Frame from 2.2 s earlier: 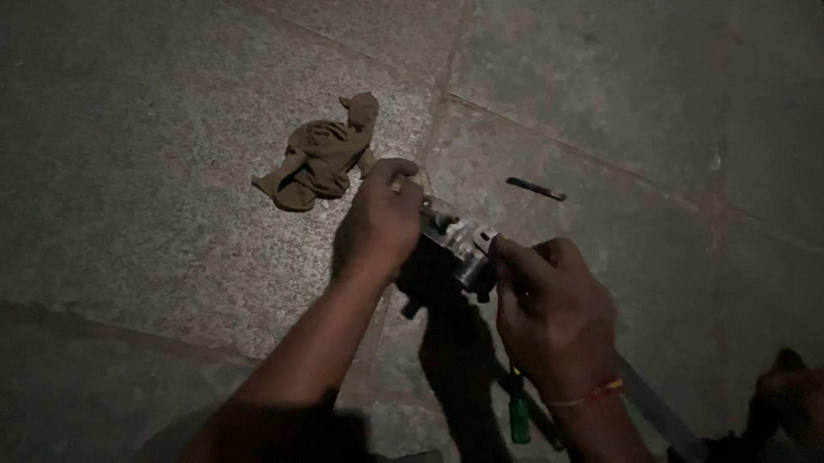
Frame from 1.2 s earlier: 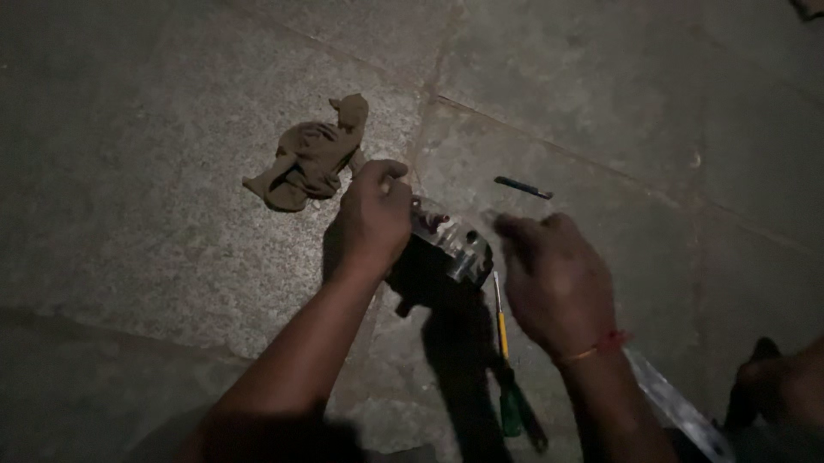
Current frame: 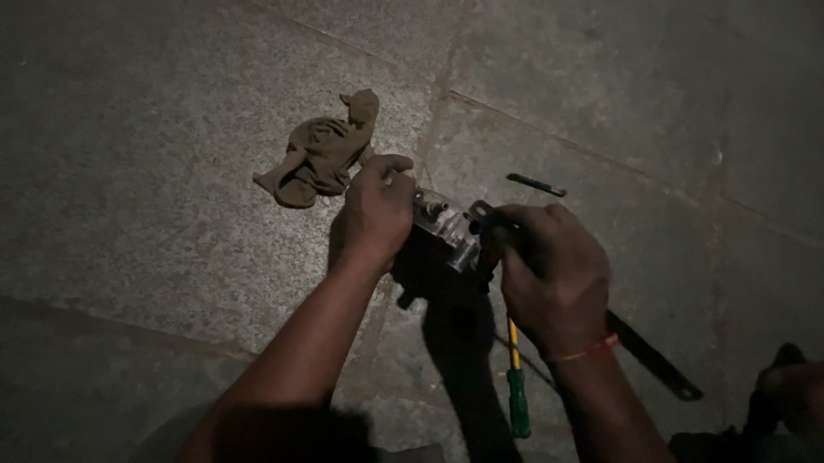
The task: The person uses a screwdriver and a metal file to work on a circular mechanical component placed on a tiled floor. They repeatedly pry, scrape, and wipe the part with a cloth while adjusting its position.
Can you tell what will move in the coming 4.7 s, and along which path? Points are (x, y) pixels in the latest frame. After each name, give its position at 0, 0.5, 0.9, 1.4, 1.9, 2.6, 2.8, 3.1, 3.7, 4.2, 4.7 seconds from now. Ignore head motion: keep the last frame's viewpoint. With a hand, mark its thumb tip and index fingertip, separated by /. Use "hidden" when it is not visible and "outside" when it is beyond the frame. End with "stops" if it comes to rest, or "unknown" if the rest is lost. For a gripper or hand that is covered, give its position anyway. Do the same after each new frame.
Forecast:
circular metal mechanical component: (443, 231) (439, 231) (435, 222) (454, 215) (449, 231) (470, 222) (463, 214) (446, 194) (446, 200) stops
long flat metal file blade: (613, 324) (593, 327) (588, 340) (590, 320) (593, 302) (609, 277) (604, 275) (576, 273) (574, 281) (575, 284) (572, 295)
left hand: (405, 179)/(404, 169) (403, 176)/(403, 168) (406, 165)/(399, 155) (488, 224)/(447, 158) (469, 245)/(447, 163) (493, 273)/(463, 181) (473, 251)/(456, 169) (442, 233)/(426, 130) (440, 233)/(435, 154) (453, 228)/(444, 144) (442, 240)/(441, 158)
right hand: (504, 233)/(506, 211) (486, 227)/(490, 211) (484, 231)/(485, 212) (490, 227)/(497, 218) (513, 223)/(519, 214) (507, 226)/(517, 217) (496, 221)/(509, 212) (470, 206)/(485, 198) (470, 220)/(483, 212) (469, 215)/(482, 207) (469, 221)/(482, 213)

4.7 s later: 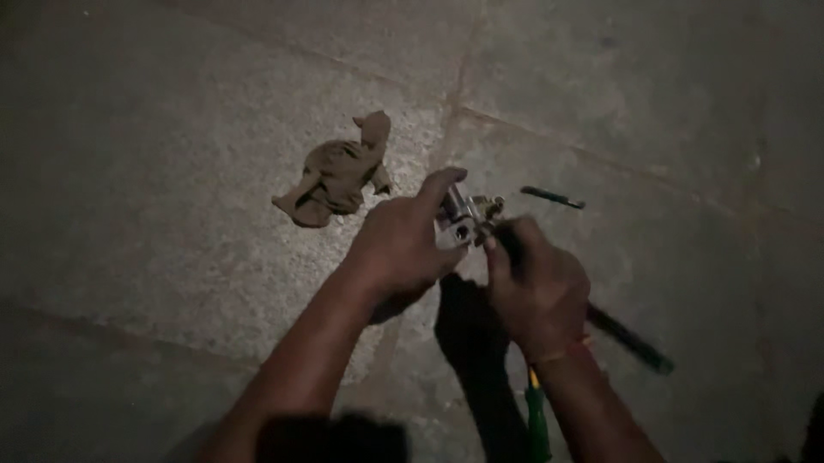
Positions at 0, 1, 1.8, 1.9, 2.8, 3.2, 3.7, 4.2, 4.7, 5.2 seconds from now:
long flat metal file blade: (591, 313) (580, 312) (618, 354) stops
green and yellow screwdriver: (534, 388) (534, 388) (531, 340) (524, 341) (589, 329) (592, 309) (598, 256) (583, 300) (610, 228) (507, 280)
right hand: (484, 236)/(497, 229) (474, 264)/(485, 252) (528, 348)/(551, 347) (518, 345)/(534, 343) (524, 274)/(518, 253) (514, 259)/(506, 246) (510, 235)/(509, 228) (501, 249)/(493, 240) (510, 238)/(501, 231) (465, 247)/(466, 241)

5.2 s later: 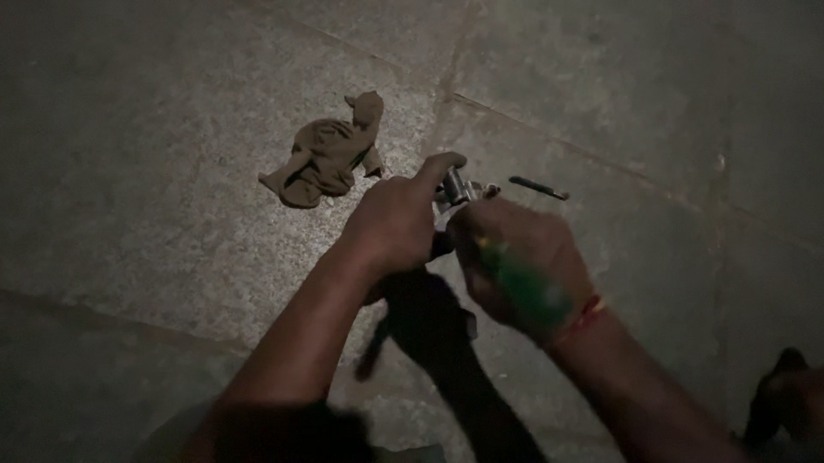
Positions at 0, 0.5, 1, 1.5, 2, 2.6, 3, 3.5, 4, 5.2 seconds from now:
circular metal mechanical component: (457, 195) (462, 204) (451, 201) (456, 207) (460, 199) (462, 210) (461, 201) (456, 204) (462, 207) (483, 228)
green and yellow screwdriver: (503, 264) (583, 162) (499, 152) (600, 189) (462, 290) (598, 184) (498, 310) (600, 193) (627, 300) (599, 183)
left hand: (445, 232)/(454, 159) (455, 246)/(463, 165) (455, 233)/(468, 164) (456, 248)/(459, 167) (443, 231)/(455, 159) (456, 252)/(462, 171) (456, 236)/(455, 159) (452, 250)/(456, 152) (454, 237)/(438, 164) (465, 251)/(491, 187)
right hand: (456, 232)/(457, 226) (490, 188)/(490, 202) (464, 197)/(471, 199) (511, 202)/(503, 204) (457, 262)/(446, 247) (510, 191)/(499, 199) (462, 262)/(452, 237) (531, 179)/(513, 186) (547, 259)/(545, 250) (514, 221)/(523, 222)

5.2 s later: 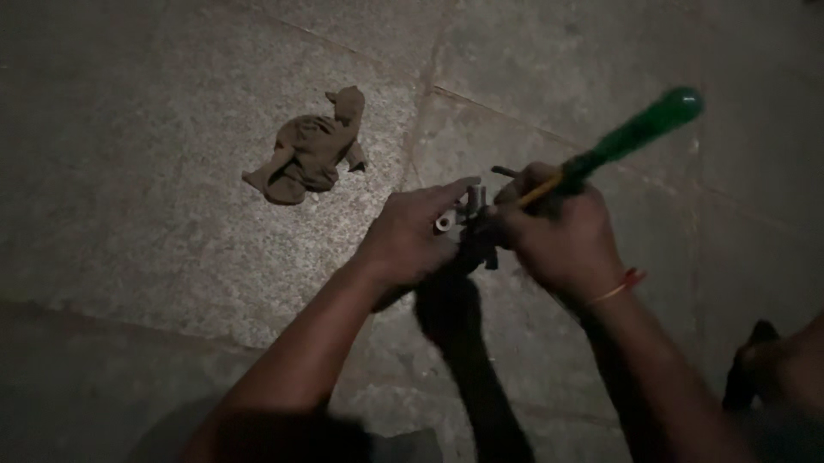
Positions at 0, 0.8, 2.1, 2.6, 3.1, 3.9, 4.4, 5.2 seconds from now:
circular metal mechanical component: (469, 219) (477, 228) (489, 235) (479, 219) (477, 222) (488, 228) (494, 234) (482, 234)
green and yellow screwdriver: (577, 170) (581, 176) (600, 203) (615, 246) (550, 250) (581, 322) (597, 241) (619, 211)
left hand: (452, 242)/(474, 178) (460, 248)/(486, 183) (469, 257)/(500, 189) (465, 244)/(476, 166) (464, 248)/(480, 175) (481, 255)/(478, 180) (480, 256)/(499, 192) (476, 262)/(489, 191)
right hand: (497, 210)/(506, 210) (507, 226)/(514, 226) (516, 232)/(528, 238) (524, 223)/(533, 229) (504, 244)/(506, 238) (514, 262)/(520, 254) (515, 236)/(533, 240) (526, 215)/(540, 222)

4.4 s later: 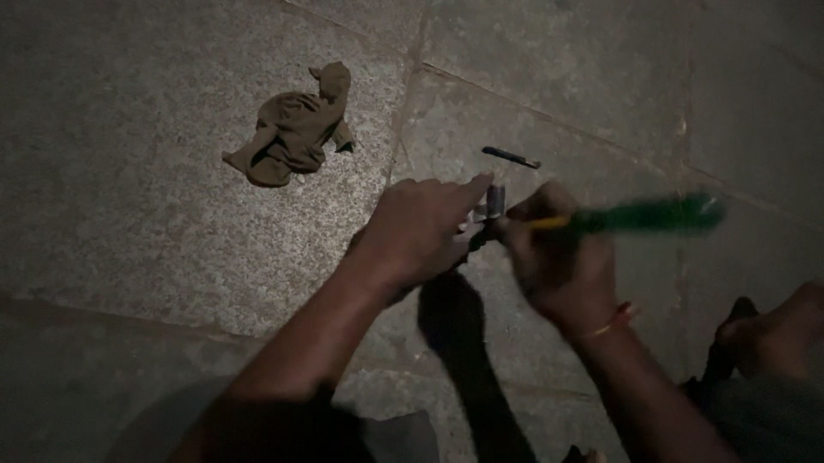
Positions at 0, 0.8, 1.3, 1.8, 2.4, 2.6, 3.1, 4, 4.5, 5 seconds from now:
circular metal mechanical component: (484, 216) (472, 215) (460, 201) (456, 192) (426, 218) (428, 215) (423, 217) (422, 214) (421, 206) (424, 213)
green and yellow screwdriver: (587, 221) (609, 191) (581, 270) (602, 290) (594, 305) (582, 301) (520, 224) (501, 158) (467, 230) (519, 157)
left hand: (470, 238)/(489, 173) (466, 244)/(479, 172) (452, 236)/(452, 151) (454, 224)/(443, 140) (409, 167)/(409, 190) (403, 170)/(398, 188) (396, 185)/(390, 164) (401, 182)/(392, 164) stops
right hand: (506, 217)/(524, 221) (517, 196)/(530, 204) (545, 242)/(538, 242) (543, 263)/(546, 260) (536, 276)/(533, 275) (504, 280)/(503, 269) (458, 204)/(460, 195) (441, 181)/(447, 179) (441, 211)/(440, 197) (456, 167)/(462, 170)

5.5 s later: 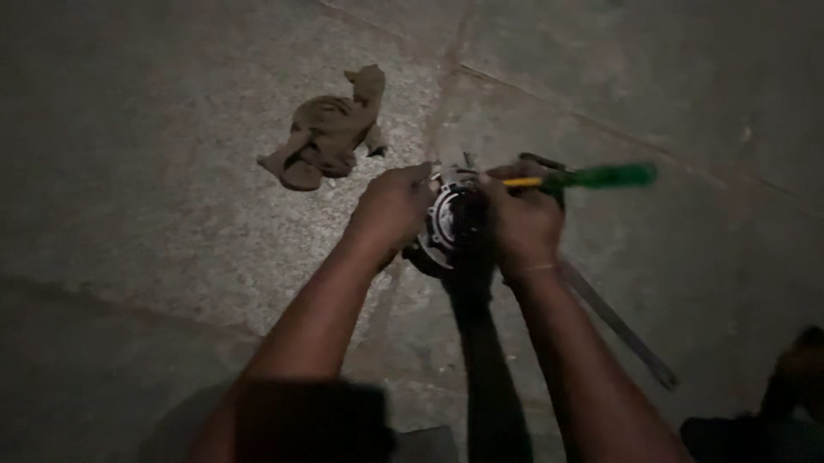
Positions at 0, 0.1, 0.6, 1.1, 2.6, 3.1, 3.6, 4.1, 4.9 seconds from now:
green and yellow screwdriver: (548, 181) (542, 161) (554, 150) (530, 146) (506, 236) (557, 162) (547, 149) (580, 197) (672, 268)
left hand: (430, 188)/(426, 167) (433, 190)/(425, 167) (437, 185)/(433, 176) (432, 169)/(432, 171) (438, 174)/(437, 166) (431, 177)/(437, 173) (435, 179)/(439, 172) (437, 173)/(433, 165) (401, 126)/(408, 146)
right hand: (485, 175)/(491, 177) (481, 171)/(486, 171) (490, 164)/(489, 165) (468, 169)/(479, 171) (468, 216)/(470, 203) (484, 176)/(490, 175) (487, 162)/(484, 169) (537, 181)/(540, 193) (603, 266)/(602, 263)

